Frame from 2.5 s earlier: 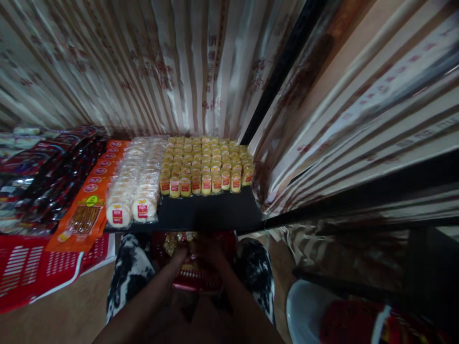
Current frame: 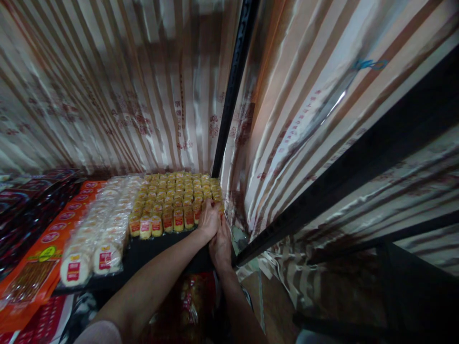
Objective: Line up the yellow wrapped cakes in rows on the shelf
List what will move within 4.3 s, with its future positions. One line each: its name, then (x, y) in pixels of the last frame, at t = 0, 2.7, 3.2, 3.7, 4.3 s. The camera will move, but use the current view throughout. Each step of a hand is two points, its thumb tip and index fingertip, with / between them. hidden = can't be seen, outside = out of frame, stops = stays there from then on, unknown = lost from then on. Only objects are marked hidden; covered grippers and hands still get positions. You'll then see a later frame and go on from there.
yellow wrapped cake with red label: hidden hidden (165, 301) (172, 297) (202, 257)
left hand: (218, 213)/(222, 205) (165, 317)/(176, 309) (170, 315)/(174, 301) (170, 306)/(171, 296) (198, 264)/(197, 257)
right hand: (218, 234)/(220, 215) (171, 315)/(165, 312) (173, 300)/(172, 289) (177, 301)/(179, 282) (202, 276)/(207, 251)

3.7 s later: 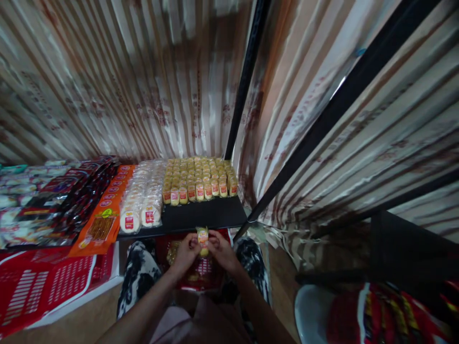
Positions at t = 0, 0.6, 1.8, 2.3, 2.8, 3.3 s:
yellow wrapped cake with red label: (203, 241) (224, 215) (224, 192) (225, 191) stops
left hand: (202, 244)/(202, 240) (220, 219)/(220, 215) (224, 206)/(229, 199) (219, 210)/(227, 199) stops
right hand: (207, 242)/(206, 233) (224, 227)/(227, 211) (230, 205)/(227, 197) (237, 196)/(239, 190) (236, 191)/(238, 186) (232, 186)/(234, 182)

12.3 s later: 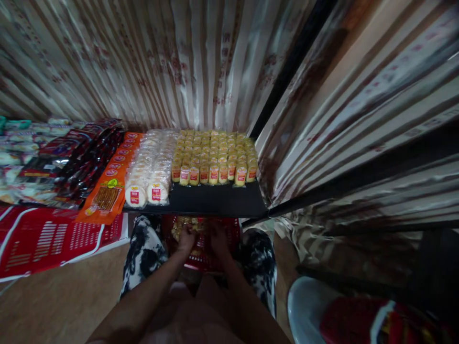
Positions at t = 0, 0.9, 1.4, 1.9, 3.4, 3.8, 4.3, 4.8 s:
yellow wrapped cake with red label: hidden (208, 242) (206, 253) (200, 242) (233, 180) stops
right hand: (212, 231)/(206, 222) (220, 238)/(213, 231) (217, 242)/(212, 240) unknown

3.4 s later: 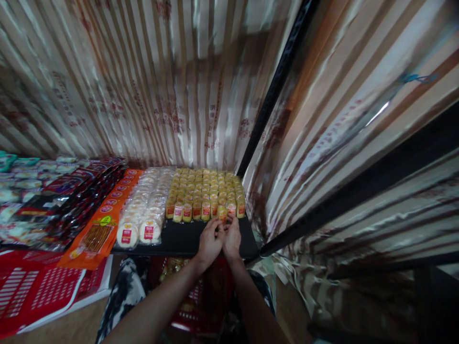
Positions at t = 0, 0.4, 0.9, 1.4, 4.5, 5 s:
yellow wrapped cake with red label: hidden hidden hidden hidden (193, 281) (201, 273)
left hand: (220, 231)/(224, 223) (219, 234)/(224, 222) (222, 232)/(225, 224) (223, 227)/(226, 221) (187, 278)/(192, 273) (198, 270)/(194, 257)

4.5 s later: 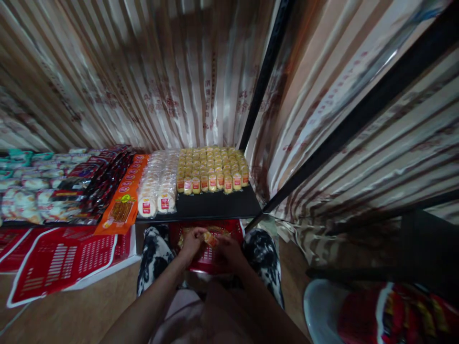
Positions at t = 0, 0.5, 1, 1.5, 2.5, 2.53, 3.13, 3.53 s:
yellow wrapped cake with red label: (209, 238) (214, 228) (214, 205) (216, 187) (222, 188) stops
left hand: (204, 236)/(207, 232) (212, 226)/(207, 219) (214, 203)/(212, 195) (217, 187)/(214, 182) (219, 192)/(220, 189) (219, 192)/(220, 189) (221, 192)/(223, 190) (224, 193)/(225, 190)
right hand: (215, 241)/(213, 239) (218, 236)/(216, 232) (232, 205)/(228, 198) (234, 196)/(230, 184) stops

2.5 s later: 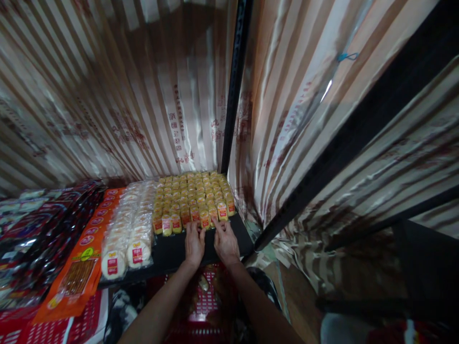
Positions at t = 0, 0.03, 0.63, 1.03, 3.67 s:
right hand: (219, 233)/(212, 217) (219, 233)/(212, 217) (222, 233)/(215, 218) (221, 233)/(215, 217) (204, 294)/(199, 277)

